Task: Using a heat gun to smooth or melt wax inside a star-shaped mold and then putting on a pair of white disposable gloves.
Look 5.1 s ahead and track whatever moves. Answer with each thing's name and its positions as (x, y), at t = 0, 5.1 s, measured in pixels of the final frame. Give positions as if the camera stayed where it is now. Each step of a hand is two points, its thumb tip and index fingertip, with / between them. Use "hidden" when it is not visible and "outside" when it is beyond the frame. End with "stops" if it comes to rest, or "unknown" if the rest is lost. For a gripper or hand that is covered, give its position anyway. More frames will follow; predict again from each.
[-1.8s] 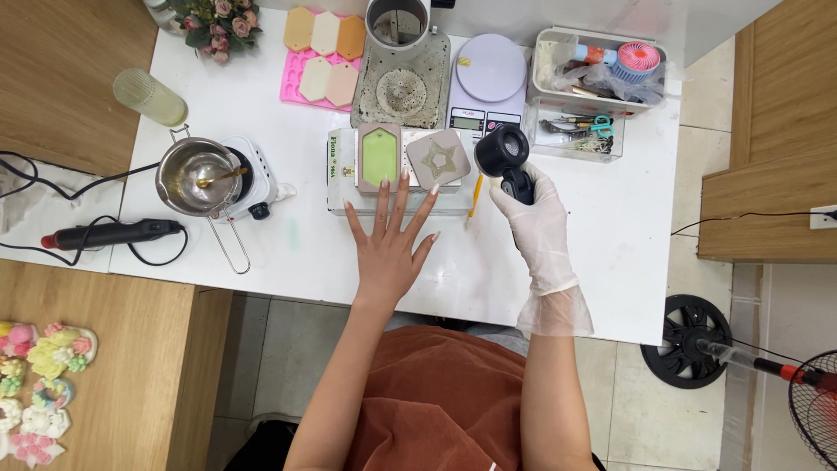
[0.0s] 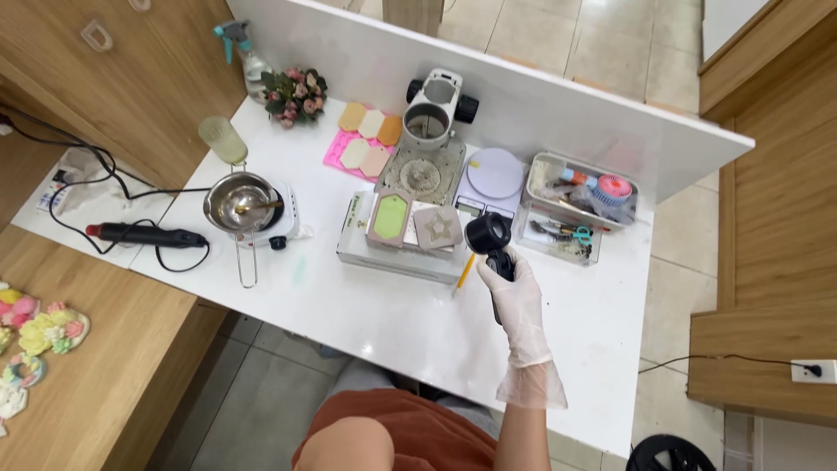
black handheld magnifier-like tool: (494, 251) (463, 239)
right hand: (482, 264)/(499, 250) (449, 260)/(479, 235)

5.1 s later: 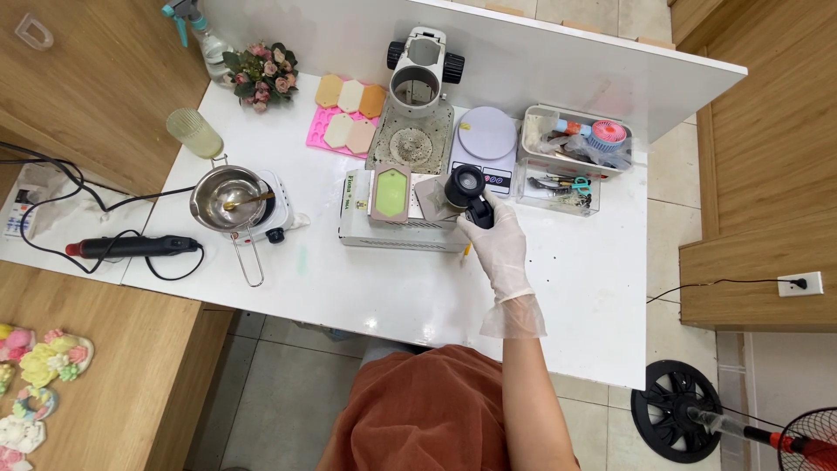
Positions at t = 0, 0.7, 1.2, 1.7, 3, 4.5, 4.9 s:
black handheld magnifier-like tool: (471, 196) (465, 200) (484, 194) (486, 190) (492, 193) (510, 210) (540, 208)
right hand: (459, 220)/(486, 190) (455, 223)/(477, 194) (471, 218)/(495, 192) (475, 217)/(498, 187) (480, 211)/(497, 197) (509, 210)/(491, 202) (534, 211)/(515, 192)

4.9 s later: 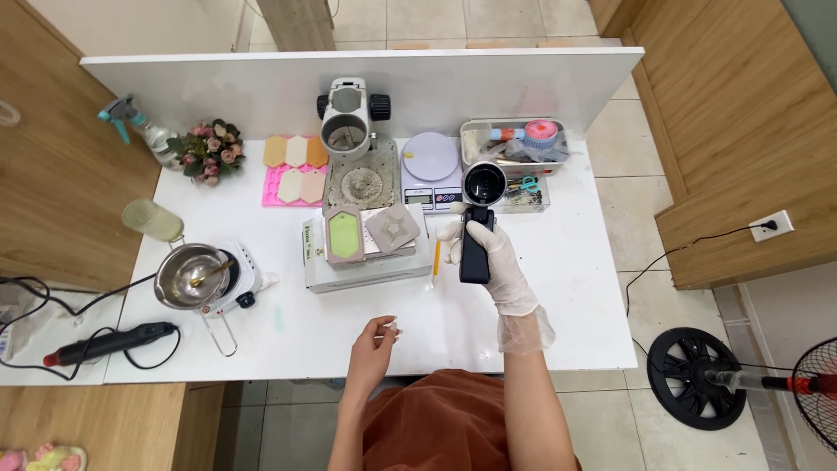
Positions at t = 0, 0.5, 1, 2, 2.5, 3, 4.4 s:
black handheld magnifier-like tool: (479, 220) (491, 223) (504, 228) (498, 245) (508, 279) stops
clear plastic glove: (519, 149) (519, 149) (519, 149) (519, 149) (519, 149) (498, 162) (507, 131)
left hand: (392, 327)/(395, 320) (401, 334)/(398, 326) (406, 338)/(403, 330) (465, 303)/(458, 270) unknown
right hand: (473, 224)/(454, 210) (486, 226)/(468, 215) (500, 229)/(487, 214) (498, 253)/(506, 252) (511, 176)/(517, 187) (484, 167)/(490, 171) (521, 141)/(525, 135)

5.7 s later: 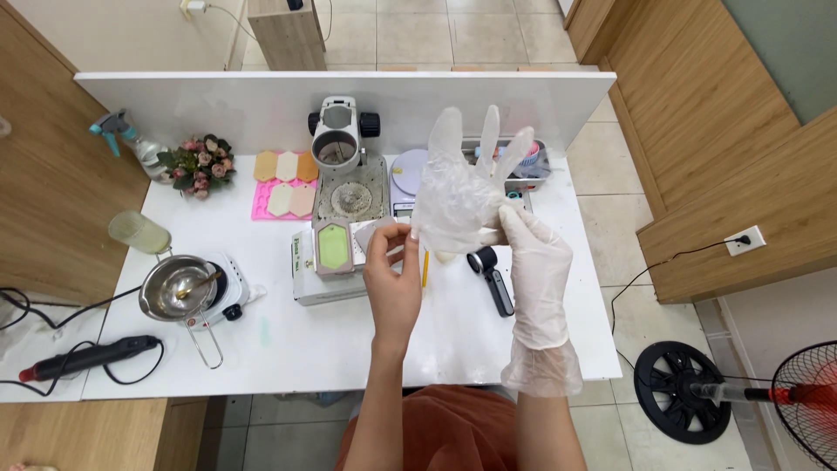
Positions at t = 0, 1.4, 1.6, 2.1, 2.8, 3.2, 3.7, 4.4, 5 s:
clear plastic glove: (460, 194) (411, 220) (387, 194) (359, 197) (383, 186) (350, 200) (333, 213) hidden hidden
white latex glove: (471, 160) (471, 160) (471, 160) (471, 160) (471, 160) (471, 160) (471, 160) (471, 160) (453, 144)
left hand: (414, 235)/(410, 231) (411, 256)/(425, 255) (408, 272)/(404, 262) (387, 243)/(372, 223) (413, 227)/(407, 181) (288, 210)/(324, 157) (238, 170)/(295, 99) (81, 327)/(113, 276) unknown
right hand: (507, 213)/(498, 206) (436, 254)/(436, 240) (416, 262)/(415, 247) (412, 267)/(412, 252) (384, 297)/(375, 283) (379, 305)/(380, 294) (373, 339)/(364, 325) (470, 199)/(474, 198) (452, 144)/(465, 147)

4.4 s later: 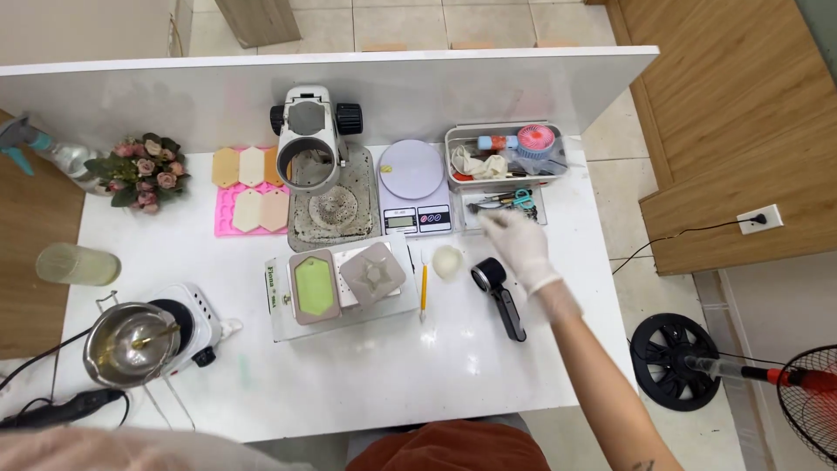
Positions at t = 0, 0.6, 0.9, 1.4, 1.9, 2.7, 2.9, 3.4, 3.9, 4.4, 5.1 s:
white latex glove: (479, 165) (452, 140) (471, 150) (499, 344) (495, 322) (477, 333) (481, 301) (444, 318) (472, 352) (472, 347) (453, 376)
right hand: (479, 219)/(483, 214) (451, 140)/(467, 143) (500, 140)/(508, 144) (519, 308)/(524, 295) (536, 224)/(546, 218) (492, 299)/(514, 275) (482, 292)/(502, 269) (455, 309)/(463, 291) (490, 367)/(507, 362) (491, 345)/(493, 327) (459, 376)/(453, 366)

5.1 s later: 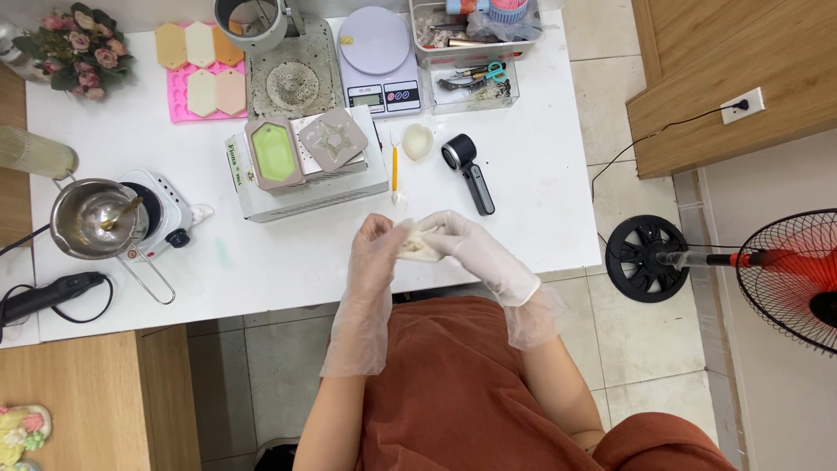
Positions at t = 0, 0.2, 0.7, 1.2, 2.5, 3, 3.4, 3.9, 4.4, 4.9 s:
white latex glove: (418, 241) (413, 244) (420, 234) (446, 227) (430, 261) (450, 286) (450, 261) (408, 236) (399, 242) (404, 246)
left hand: (408, 227)/(395, 234) (409, 238)/(397, 226) (406, 233)/(398, 227) (434, 240)/(435, 231) (418, 248)/(429, 241) (419, 279)/(421, 262) (423, 260)/(433, 268) (384, 236)/(399, 199) (371, 242)/(386, 214) (383, 247)/(395, 220)
right hand: (423, 236)/(419, 232) (407, 251)/(412, 244) (419, 233)/(431, 217) (441, 223)/(450, 215) (455, 250)/(452, 261) (470, 265)/(466, 278) (448, 243)/(435, 250) (480, 213)/(476, 191) (534, 170)/(538, 159) (454, 278)/(457, 233)

